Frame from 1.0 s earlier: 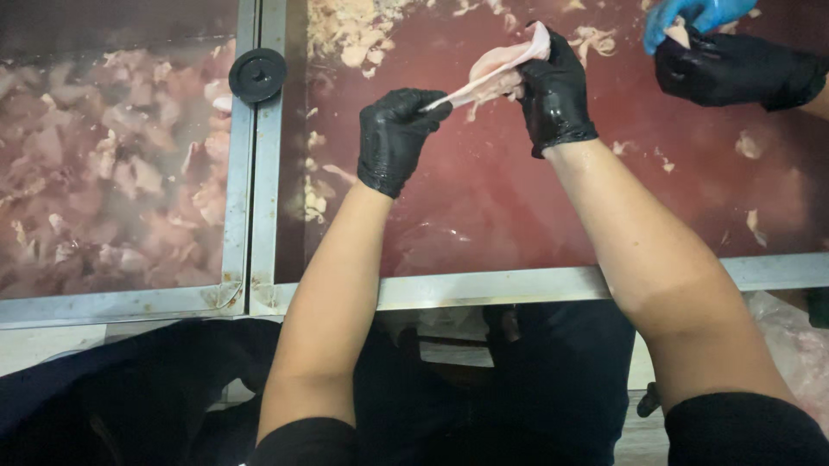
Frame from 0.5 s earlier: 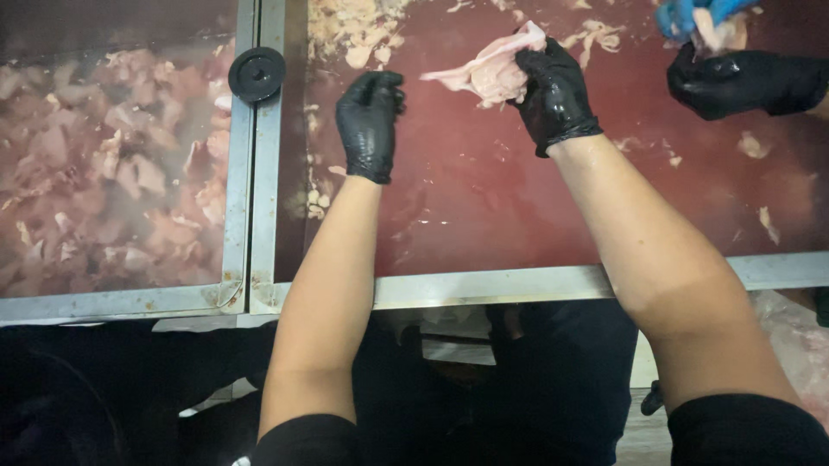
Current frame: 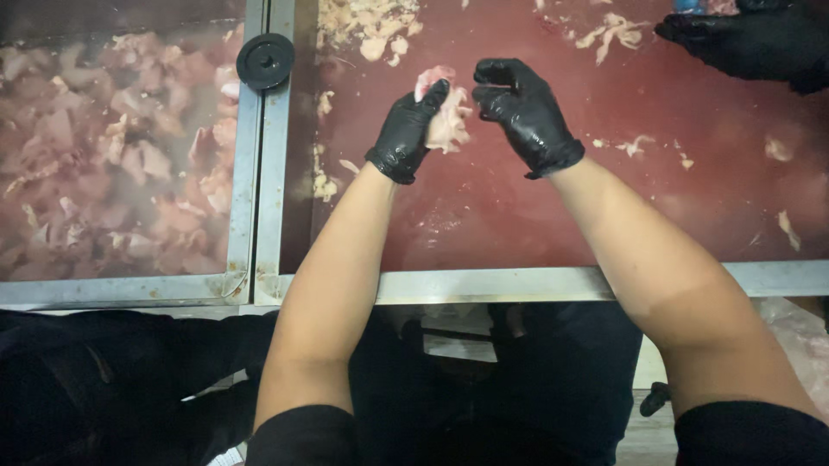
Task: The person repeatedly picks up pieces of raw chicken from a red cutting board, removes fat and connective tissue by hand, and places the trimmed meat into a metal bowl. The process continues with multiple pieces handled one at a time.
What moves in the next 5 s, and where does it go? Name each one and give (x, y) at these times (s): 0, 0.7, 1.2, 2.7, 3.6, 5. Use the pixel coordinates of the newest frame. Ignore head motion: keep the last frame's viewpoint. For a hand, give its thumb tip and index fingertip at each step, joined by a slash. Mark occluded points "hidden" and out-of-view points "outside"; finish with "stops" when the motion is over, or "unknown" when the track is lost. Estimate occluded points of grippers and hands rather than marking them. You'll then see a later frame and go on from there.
raw chicken piece: (443, 110) (216, 100) hidden hidden hidden hidden
raw chicken piece: hidden hidden hidden (448, 217) (463, 94) (476, 107)
left hand: (441, 86)/(458, 95) (180, 102)/(205, 81) (328, 56)/(335, 58) (468, 198)/(472, 195) (428, 79)/(466, 111) (468, 104)/(462, 94)
right hand: (479, 92)/(477, 71) (478, 118)/(491, 120) (474, 134)/(487, 134) (479, 138)/(494, 134) (463, 108)/(461, 75) (493, 84)/(484, 77)

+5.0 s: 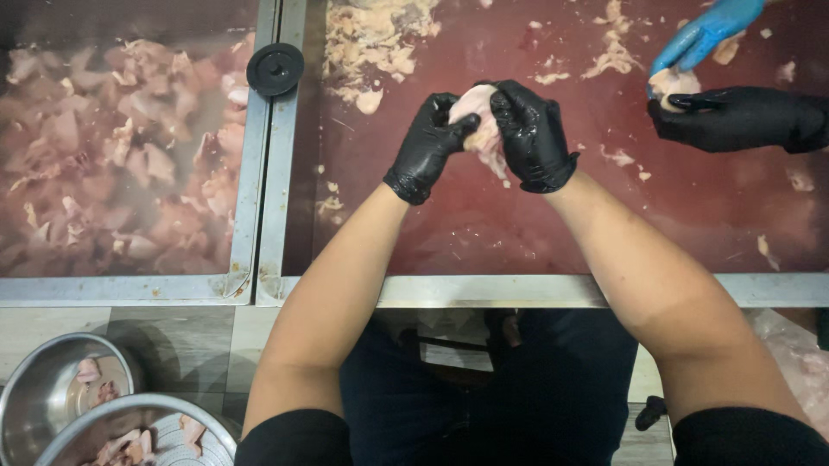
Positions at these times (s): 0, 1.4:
right hand: (495, 98)/(486, 91) (495, 100)/(498, 106)

